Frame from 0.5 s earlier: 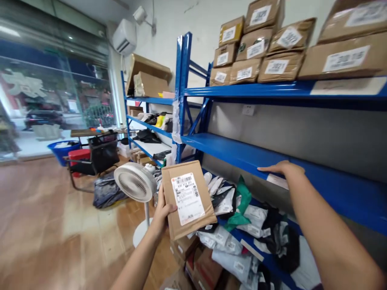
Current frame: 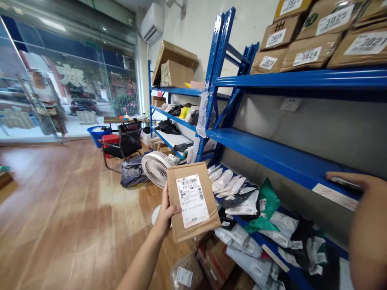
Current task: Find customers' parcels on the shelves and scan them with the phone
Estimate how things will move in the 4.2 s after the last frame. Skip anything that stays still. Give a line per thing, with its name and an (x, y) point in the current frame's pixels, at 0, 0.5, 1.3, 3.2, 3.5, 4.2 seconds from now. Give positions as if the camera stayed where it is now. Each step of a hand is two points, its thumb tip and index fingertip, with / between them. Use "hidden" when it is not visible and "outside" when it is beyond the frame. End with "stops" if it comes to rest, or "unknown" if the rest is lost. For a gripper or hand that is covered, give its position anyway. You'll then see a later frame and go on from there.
cardboard box labeled 1005: (192, 200) (171, 207) (112, 220) hidden (35, 178) (28, 178)
smartphone: hidden (224, 182) (147, 199) (42, 171) (42, 169) (42, 167)
left hand: (178, 207)/(171, 182) (158, 211)/(152, 193) (104, 227)/(95, 219) unknown

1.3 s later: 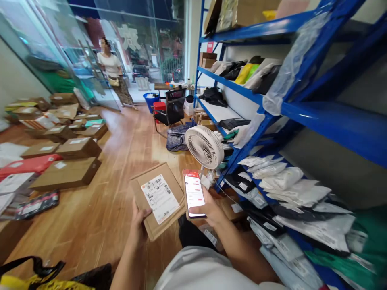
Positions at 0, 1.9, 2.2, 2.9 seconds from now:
cardboard box labeled 1005: (158, 200) hidden (108, 136) (104, 136)
smartphone: (194, 194) (108, 133) (108, 131) (108, 129)
right hand: (191, 214)/(194, 187) (114, 125)/(114, 129) (112, 125)/(111, 128) (111, 126)/(110, 126)

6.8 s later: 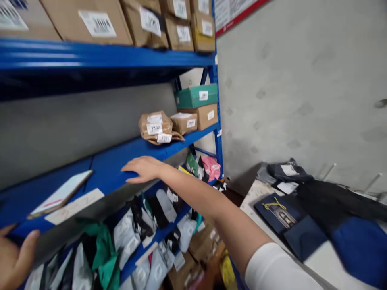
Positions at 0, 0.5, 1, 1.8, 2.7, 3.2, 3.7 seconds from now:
cardboard box labeled 1025: (177, 9) (177, 9) (177, 9) outside outside outside outside
taped cardboard box labeled 7012: (180, 35) (180, 35) (180, 35) (188, 26) (185, 27) (196, 18) (100, 107)
right hand: (128, 180)/(122, 170) (175, 36)/(196, 19) (171, 37)/(197, 21) outside outside unknown

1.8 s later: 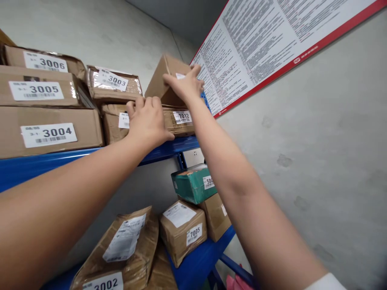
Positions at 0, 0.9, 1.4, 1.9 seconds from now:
cardboard box labeled 1025: (168, 80) (162, 82) (140, 82) (140, 82)
left hand: (173, 134)/(160, 106) (170, 134)/(166, 109) (164, 134)/(152, 104) unknown
right hand: (163, 77)/(190, 69) (174, 77)/(186, 69) unknown

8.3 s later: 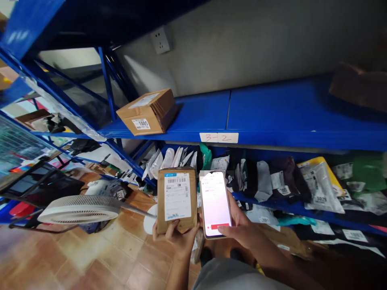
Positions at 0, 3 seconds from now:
taped cardboard box labeled 7012: (177, 200) (171, 191)
left hand: (192, 218)/(176, 226) (184, 210)/(169, 211)
right hand: (222, 230)/(218, 186) (214, 185)/(210, 185)

